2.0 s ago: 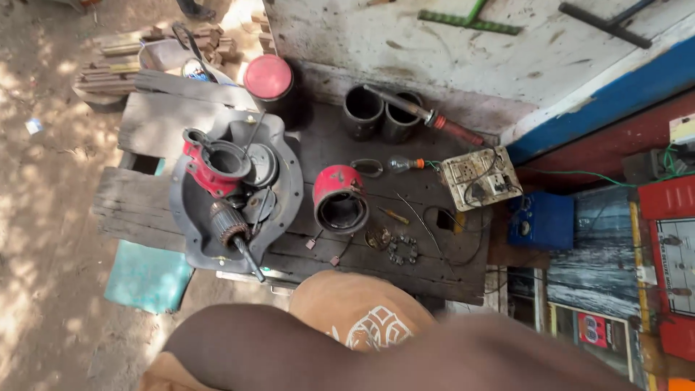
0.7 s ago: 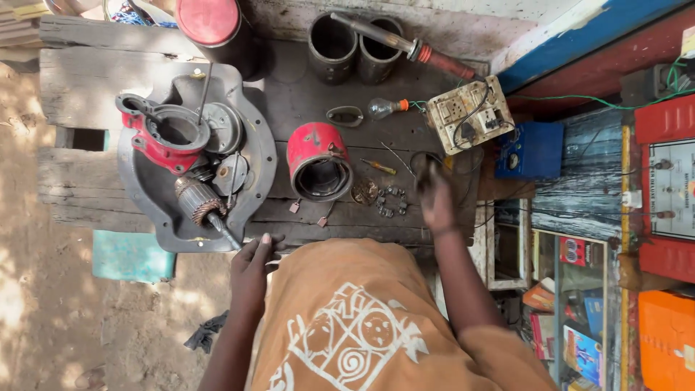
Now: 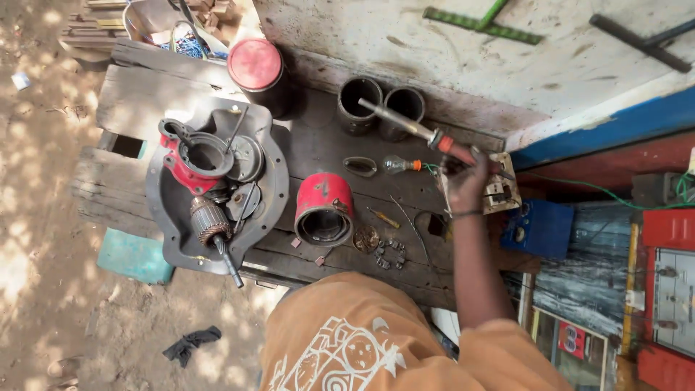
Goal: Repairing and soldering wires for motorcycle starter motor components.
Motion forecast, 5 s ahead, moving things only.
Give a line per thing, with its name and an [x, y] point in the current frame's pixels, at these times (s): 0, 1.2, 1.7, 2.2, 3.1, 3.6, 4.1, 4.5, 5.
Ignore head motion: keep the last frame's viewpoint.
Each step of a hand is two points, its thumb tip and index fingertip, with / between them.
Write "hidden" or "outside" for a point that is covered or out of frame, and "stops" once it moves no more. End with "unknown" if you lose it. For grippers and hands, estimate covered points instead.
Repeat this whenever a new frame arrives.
red-handled soldering iron: [428, 135] hidden hidden hidden [537, 302] [473, 132] [429, 92] [437, 100] [424, 97]
left hand: [231, 336]/[236, 338] [250, 324]/[256, 327] [250, 317]/[255, 319] [250, 312]/[255, 314] [249, 303]/[252, 307] [250, 304]/[255, 306] [255, 328]/[261, 329] [252, 324]/[258, 326] [257, 311]/[261, 312]
right hand: [479, 148]/[465, 147] outside outside outside [618, 300]/[596, 281] [544, 137]/[517, 146] [489, 85]/[469, 94] [506, 94]/[477, 112] [493, 93]/[467, 105]

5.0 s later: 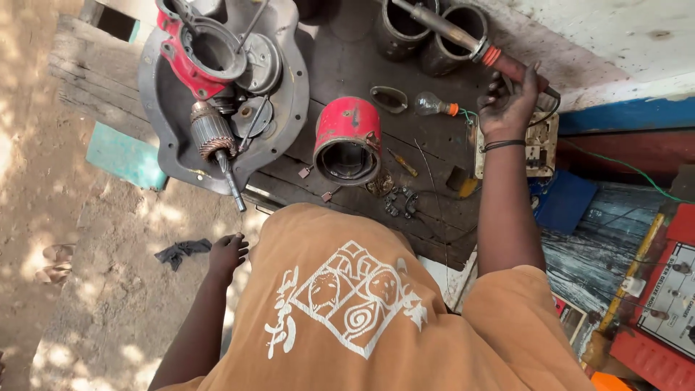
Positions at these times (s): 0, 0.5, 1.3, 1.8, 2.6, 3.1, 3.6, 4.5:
red-handled soldering iron: [472, 46] [485, 34] hidden hidden [475, 75] [482, 68] stops
thin silver solder wire: [426, 165] [426, 165] [426, 165] [426, 165] [426, 165] [426, 165] [426, 184] [431, 174]
left hand: [239, 235]/[243, 237] [239, 248]/[243, 252] [253, 243]/[257, 250] [249, 247]/[251, 253] [237, 243]/[241, 244] [238, 210]/[242, 212] [262, 192]/[245, 201] [243, 240]/[227, 237]
right hand: [542, 63]/[508, 70] [552, 54]/[522, 59] unknown

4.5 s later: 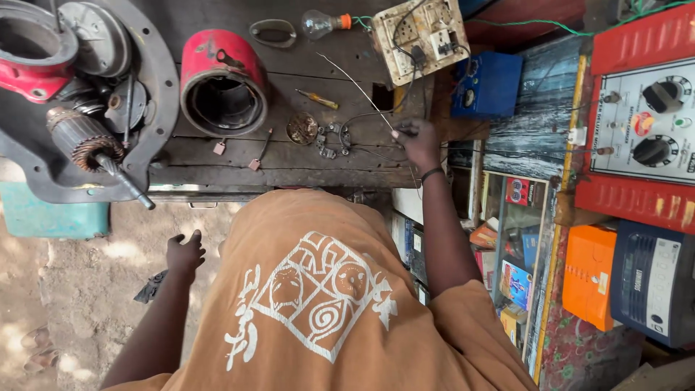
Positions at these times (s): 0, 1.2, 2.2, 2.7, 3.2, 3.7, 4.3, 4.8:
thin silver solder wire: [359, 89] [385, 125] [518, 275] [445, 226] [362, 235] [285, 249] [294, 231] [270, 224]
left hand: [199, 230]/[183, 234] [306, 186]/[298, 184] [490, 286]/[501, 267] [422, 237]/[426, 223] [350, 241]/[355, 224] [241, 256]/[245, 245] [192, 263]/[194, 253] [145, 267]/[143, 259]
right hand: [394, 133]/[398, 126] [427, 219]/[433, 217] [509, 275]/[521, 273] [474, 224]/[462, 231] [401, 217]/[397, 224] [368, 209]/[369, 210] [457, 158]/[457, 169] [445, 155]/[444, 160]

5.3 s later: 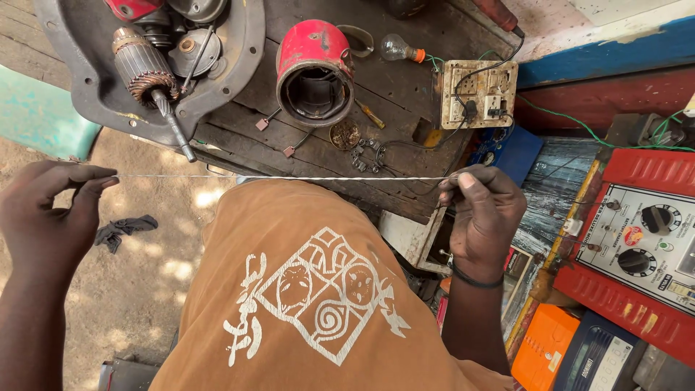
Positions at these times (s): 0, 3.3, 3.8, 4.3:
thin silver solder wire: [282, 178] [175, 206] [186, 195] [194, 191]
right hand: [470, 176]/[467, 177] [388, 225]/[395, 219] [382, 185]/[378, 184] [373, 193]/[370, 194]

